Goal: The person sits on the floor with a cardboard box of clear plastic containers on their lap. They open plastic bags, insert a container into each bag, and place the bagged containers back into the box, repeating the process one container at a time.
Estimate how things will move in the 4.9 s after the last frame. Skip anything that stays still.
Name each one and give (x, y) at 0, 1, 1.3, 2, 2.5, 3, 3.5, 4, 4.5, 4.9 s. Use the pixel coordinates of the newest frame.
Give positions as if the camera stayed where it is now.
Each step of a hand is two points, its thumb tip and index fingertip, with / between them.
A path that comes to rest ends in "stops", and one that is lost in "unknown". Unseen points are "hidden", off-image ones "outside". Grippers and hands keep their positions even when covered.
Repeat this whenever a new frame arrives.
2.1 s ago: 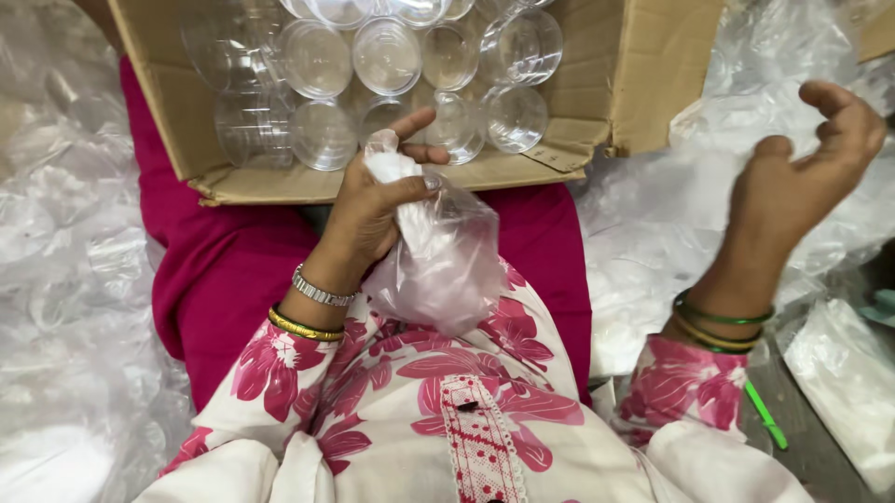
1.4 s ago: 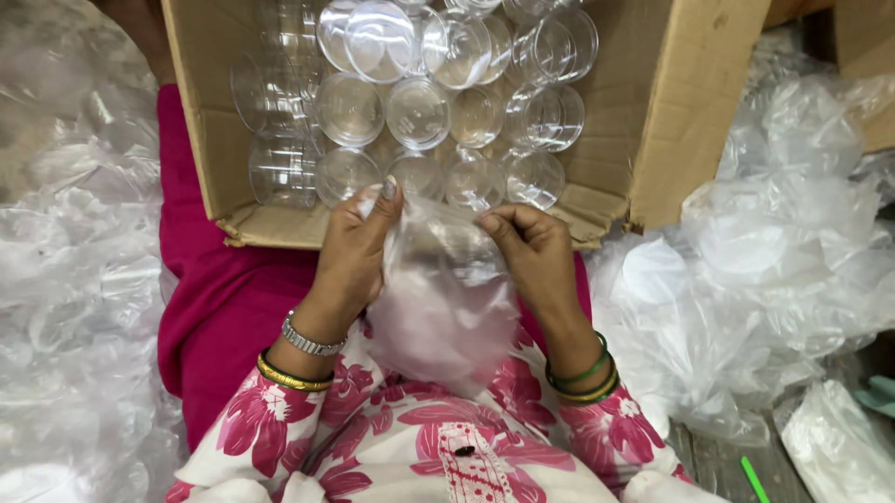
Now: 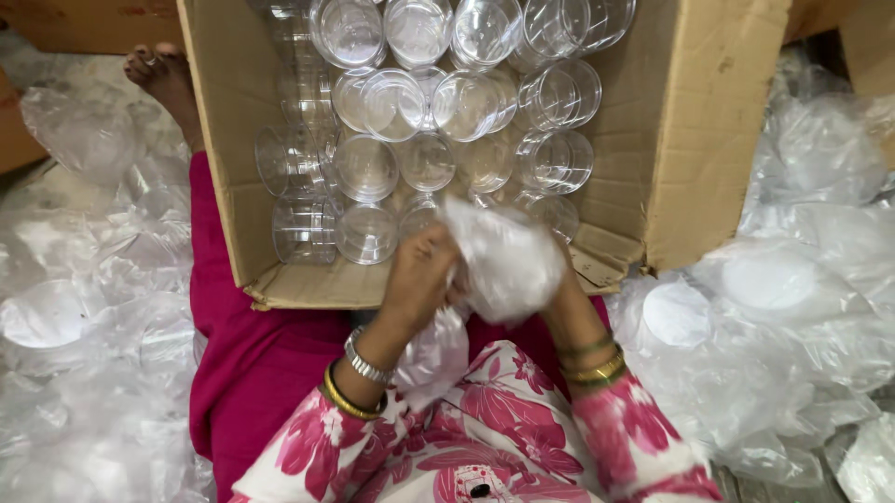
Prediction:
bunch of thin plastic bags: (431, 349) (446, 342) (455, 343) (459, 363) (446, 352) (424, 337) (426, 324) (468, 360) (465, 348) (463, 345)
clear plastic bag: hidden hidden hidden (484, 320) (503, 274) (451, 258) (439, 236) (531, 333) (710, 295) hidden
clear round plastic container: hidden hidden (434, 227) (434, 227) (434, 227) (437, 236) (439, 243) (536, 341) (661, 318) (710, 272)
left hand: (459, 235)/(460, 255) (356, 255)/(381, 179) (447, 292)/(421, 216) (437, 289)/(427, 277) (433, 278)/(433, 259) (414, 244)/(405, 251) (407, 212)/(405, 222) (487, 272)/(497, 276) (474, 306)/(471, 262) (462, 295)/(464, 276)
right hand: (510, 245)/(500, 228) (489, 288)/(485, 281) (493, 286)/(490, 278) (545, 296)/(553, 284) (587, 237)/(592, 230) (438, 210)/(428, 197) (457, 202)/(446, 190) (536, 269)/(527, 260) (869, 273)/(885, 263) (645, 286)/(682, 266)

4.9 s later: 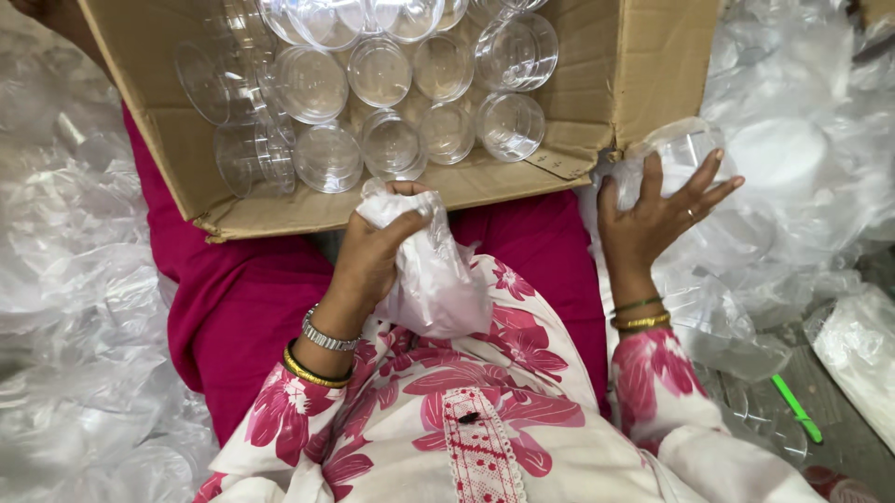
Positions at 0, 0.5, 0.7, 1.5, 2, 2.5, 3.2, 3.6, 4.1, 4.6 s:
bunch of thin plastic bags: (431, 265) (424, 259) (428, 267) (415, 270) (395, 256) (401, 252) (412, 281) (432, 281) (399, 273) (366, 283)
clear plastic bag: hidden hidden hidden (437, 236) (353, 104) (387, 110) (457, 184) (628, 228) hidden hidden
clear round plastic container: (393, 144) (393, 144) (393, 144) (393, 144) (400, 150) (405, 153) (471, 213) (602, 258) hidden hidden
left hand: (422, 215)/(422, 195) (429, 205)/(410, 185) (429, 208)/(415, 187) (380, 188)/(394, 193) (383, 145)/(376, 155) (377, 141)/(367, 151) (426, 193)/(431, 187) (448, 215)/(441, 180) (395, 198)/(385, 171) (353, 200)/(337, 198)
right hand: (617, 184)/(654, 157) (638, 146)/(673, 124) (455, 222)/(459, 200) (464, 169)/(457, 182) (427, 106)/(417, 81) (430, 143)/(431, 144) (491, 182)/(470, 161) (724, 172)/(710, 173) (467, 201)/(463, 180) (402, 207)/(396, 185)

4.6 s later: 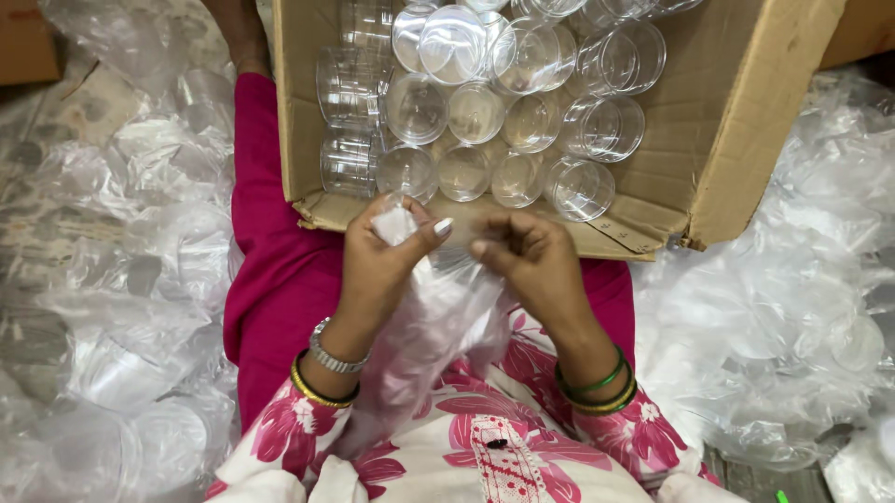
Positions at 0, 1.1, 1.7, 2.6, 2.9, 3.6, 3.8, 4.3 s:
bunch of thin plastic bags: (427, 307) (407, 284) (420, 271) (474, 281) (471, 283) (454, 283) (443, 271) (423, 286)
clear plastic bag: (464, 293) (433, 207) (447, 225) hidden hidden hidden hidden hidden
clear plastic bag: hidden hidden hidden hidden hidden (483, 262) (470, 239) (391, 134)
clear round plastic container: (407, 173) hidden (441, 223) hidden hidden hidden hidden hidden
left hand: (438, 227)/(423, 221) (393, 177)/(385, 179) (394, 155)/(402, 163) (462, 205)/(476, 173) (432, 187)/(472, 155) (461, 229)/(451, 219) (438, 193)/(443, 195) (412, 158)/(403, 165)
right hand: (480, 245)/(479, 223) (429, 167)/(426, 157) (468, 164)/(463, 147) unknown

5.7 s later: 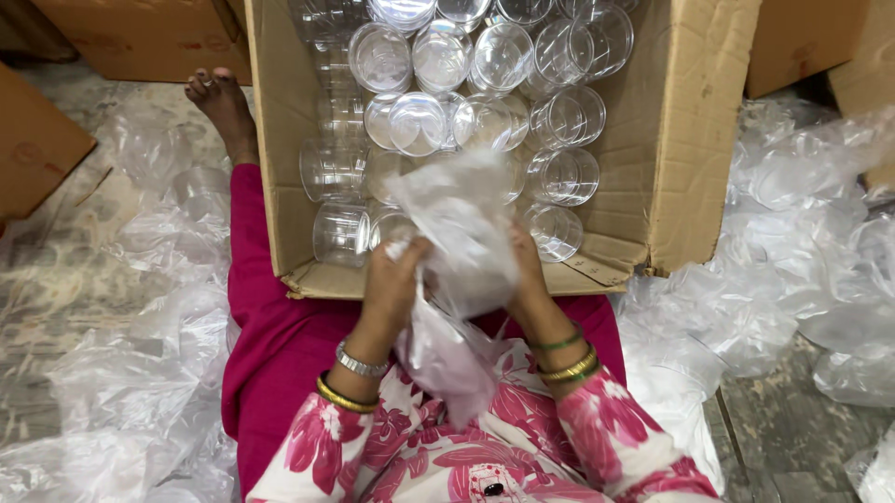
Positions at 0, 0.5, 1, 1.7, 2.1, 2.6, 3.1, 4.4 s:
bunch of thin plastic bags: (445, 356) (462, 353) (478, 339) (455, 349) (460, 322) (456, 305) (456, 295) (459, 355)
clear plastic bag: (459, 224) (641, 344) hidden hidden hidden hidden hidden hidden
clear plastic bag: hidden hidden hidden (481, 315) (478, 273) (404, 108) (387, 110) (587, 340)
clear round plastic container: (468, 265) (614, 365) hidden hidden hidden hidden hidden hidden
clear round plastic container: (418, 123) (418, 123) (418, 123) (418, 123) (418, 123) (412, 134) (408, 143) (596, 379)
left hand: (418, 241)/(421, 234) (481, 299)/(475, 250) (458, 272)/(467, 229) (456, 282)/(440, 269) (426, 218)/(434, 227) (394, 169)/(390, 162) (385, 167)/(386, 163) (529, 259)/(537, 261)
right hand: (481, 233)/(473, 219) (720, 287)/(710, 295) (550, 292)/(557, 276) (508, 279)/(508, 264) (523, 211)/(521, 225) (461, 118)/(455, 97) (445, 144)/(440, 130) (622, 269)/(615, 258)

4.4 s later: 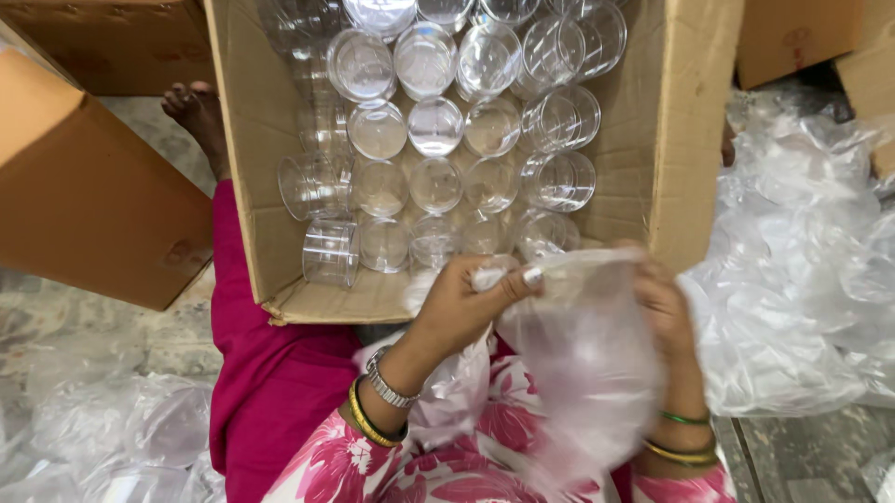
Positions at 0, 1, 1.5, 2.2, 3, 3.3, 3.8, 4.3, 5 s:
bunch of thin plastic bags: (450, 377) (447, 342) (449, 368) (446, 330) (455, 337) (458, 325) (459, 376) (469, 363) (466, 398)
clear plastic bag: hidden hidden (478, 312) (475, 236) (455, 214) (445, 215) (532, 318) (767, 314) hidden
clear round plastic container: (435, 184) (435, 184) (435, 184) (435, 184) (440, 199) (441, 202) (541, 346) (756, 339) hidden
left hand: (520, 273)/(529, 275) (454, 291)/(458, 242) (451, 290)/(437, 278) (419, 210)/(424, 209) (425, 214)/(422, 221) (418, 204)/(416, 216) (467, 232)/(483, 237) (468, 285)/(457, 237) (446, 300)/(442, 290)
right hand: (620, 278)/(611, 266) (483, 294)/(479, 283) (497, 284)/(501, 272) (534, 164)/(537, 160) (466, 173)/(464, 160) (462, 179)/(454, 174) (530, 236)/(522, 235) (842, 279)/(841, 273) (528, 294)/(525, 300)

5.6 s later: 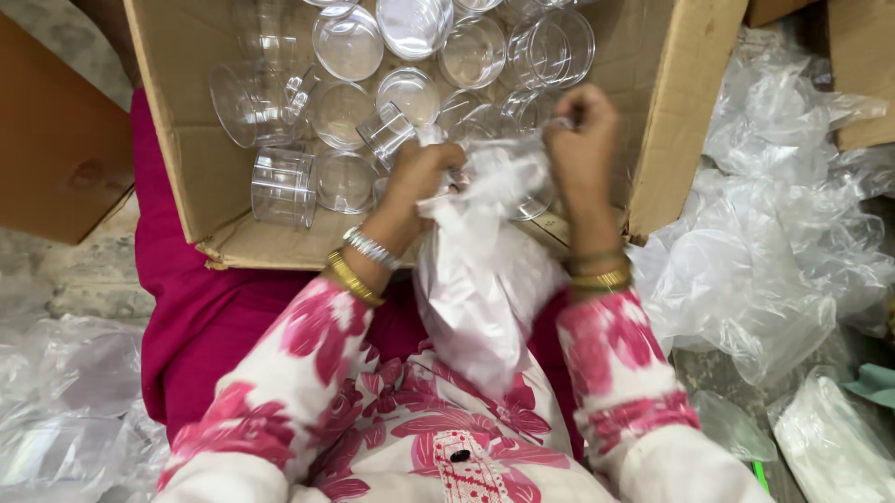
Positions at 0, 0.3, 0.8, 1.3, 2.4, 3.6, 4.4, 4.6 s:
bunch of thin plastic bags: (473, 293) (457, 315) (443, 336) (436, 319) (396, 315) (397, 301) (406, 289) (407, 264)
clear plastic bag: (501, 175) (453, 182) (506, 227) (654, 286) hidden hidden hidden hidden
clear plastic bag: hidden hidden hidden hidden (439, 228) (424, 191) (397, 110) (416, 114)
clear round plastic container: (468, 119) (456, 180) (510, 246) (629, 314) hidden hidden hidden hidden
clear round plastic container: hidden hidden hidden hidden (403, 177) hidden (412, 158) (417, 147)
left hand: (455, 160)/(453, 168) (454, 179)/(446, 179) (459, 205)/(471, 200) (467, 247)/(459, 200) (395, 233)/(380, 204) (354, 171)/(361, 172) (384, 166)/(386, 155) (369, 133)/(373, 128)
right hand: (552, 129)/(558, 111) (506, 137)/(505, 122) (537, 193)/(532, 184) (734, 242)/(731, 239) (465, 235)/(458, 207) (477, 139)/(488, 116) (439, 134)/(423, 119) (449, 145)/(438, 116)

